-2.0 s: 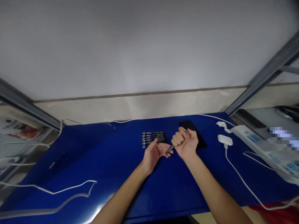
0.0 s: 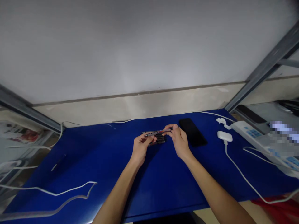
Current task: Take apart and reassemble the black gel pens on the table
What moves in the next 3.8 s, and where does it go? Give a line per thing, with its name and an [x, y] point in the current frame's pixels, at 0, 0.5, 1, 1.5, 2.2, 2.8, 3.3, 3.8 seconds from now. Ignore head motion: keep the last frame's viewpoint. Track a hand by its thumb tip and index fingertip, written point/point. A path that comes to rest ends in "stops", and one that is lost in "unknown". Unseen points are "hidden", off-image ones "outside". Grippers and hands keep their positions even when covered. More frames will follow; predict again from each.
black gel pen: [156, 133] [139, 130] [126, 132] [121, 132] [118, 138] stops
black gel pen: [147, 146] [147, 146] [151, 147] [152, 149] [157, 144] [153, 141] stops
left hand: [155, 136]/[155, 134] [140, 128]/[143, 130] [128, 132]/[126, 133] [121, 129]/[121, 131] [159, 145]/[159, 143] [155, 140]/[155, 137] stops
right hand: [174, 125]/[167, 129] [151, 148]/[151, 148] [155, 145]/[153, 146] [156, 146]/[157, 146] [160, 143]/[160, 144] [161, 139]/[157, 139] [158, 141]/[156, 140] [159, 138]/[159, 137]

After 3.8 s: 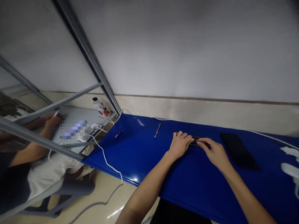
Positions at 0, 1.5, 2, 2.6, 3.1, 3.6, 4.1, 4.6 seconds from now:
black gel pen: [194, 142] [194, 140] [187, 136] [185, 135] [185, 137] [183, 135] stops
black pen clicker end: hidden [203, 141] [212, 140] [208, 143] hidden hidden hidden hidden
left hand: [194, 140]/[191, 141] [195, 142]/[193, 141] [190, 136]/[189, 138] [189, 135]/[187, 137] [193, 139]/[189, 140] [187, 133]/[186, 138] stops
right hand: [199, 142]/[197, 141] [199, 142]/[198, 132] [214, 135]/[209, 133] [209, 139]/[209, 140] [202, 138]/[202, 146] [206, 138]/[203, 142] [207, 137]/[204, 144] [205, 139]/[204, 141]

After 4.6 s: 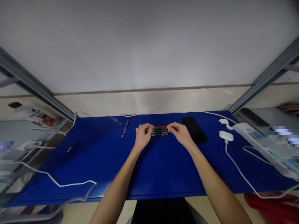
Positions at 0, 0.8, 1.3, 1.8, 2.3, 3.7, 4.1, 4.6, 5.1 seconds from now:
black pen clicker end: hidden hidden hidden hidden hidden hidden [176, 129] [173, 125] [168, 127]
left hand: [152, 126]/[153, 130] [152, 126]/[153, 131] [152, 126]/[153, 130] [153, 126]/[154, 131] [153, 126]/[154, 131] [157, 129]/[157, 133] stops
right hand: [168, 127]/[168, 129] [168, 127]/[167, 128] [168, 126]/[168, 128] [169, 125]/[168, 130] [168, 126]/[168, 130] [166, 127]/[164, 132] [175, 129]/[177, 129] [172, 126]/[170, 124] [168, 129]/[165, 128]

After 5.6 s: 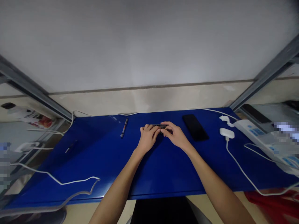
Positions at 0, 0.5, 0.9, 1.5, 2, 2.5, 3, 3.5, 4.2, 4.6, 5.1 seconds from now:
black gel pen: [158, 129] [158, 130] [158, 130] [160, 130] [160, 130] [155, 126] [171, 127] [174, 130] stops
left hand: [159, 130]/[161, 129] [160, 129]/[160, 130] [159, 129]/[159, 130] [163, 132]/[161, 132] [162, 132]/[161, 131] [155, 123]/[157, 123] [166, 135]/[165, 132] [171, 139]/[171, 142] [157, 126]/[170, 135] stops
right hand: [163, 129]/[161, 125] [163, 129]/[164, 133] [162, 131]/[162, 133] [164, 127]/[170, 136] [164, 126]/[170, 137] [160, 130]/[157, 133] [179, 117]/[174, 122] [182, 117]/[181, 127] [184, 119]/[184, 128] stops

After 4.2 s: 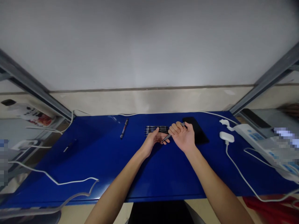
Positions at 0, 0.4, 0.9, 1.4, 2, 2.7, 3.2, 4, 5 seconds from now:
left hand: [158, 127]/[170, 137] [157, 128]/[170, 137] [157, 128]/[170, 137] [158, 128]/[170, 137] [157, 127]/[169, 137] [158, 128]/[169, 138] [158, 128]/[169, 138] [158, 128]/[168, 137] [166, 134]/[168, 140]

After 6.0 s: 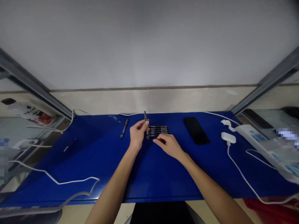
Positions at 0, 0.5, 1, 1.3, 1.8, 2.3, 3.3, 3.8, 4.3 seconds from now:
black gel pen: [146, 124] [131, 123] [128, 126] [127, 126] [131, 130] stops
black gel pen: [156, 135] [156, 135] [156, 135] [156, 135] [156, 139] [162, 135] [161, 133] [161, 131] [160, 130]
left hand: [149, 122]/[149, 120] [133, 122]/[132, 122] [130, 124]/[124, 122] [128, 125]/[125, 122] [137, 121]/[133, 117] [162, 136]/[163, 132] [159, 131]/[158, 135] stops
right hand: [154, 140]/[158, 145] [160, 135]/[162, 142] [161, 134]/[163, 141] [161, 134]/[164, 141] [161, 139]/[160, 136] [164, 133]/[164, 133] [164, 133]/[162, 133] [166, 131]/[165, 129] [164, 134]/[166, 121]

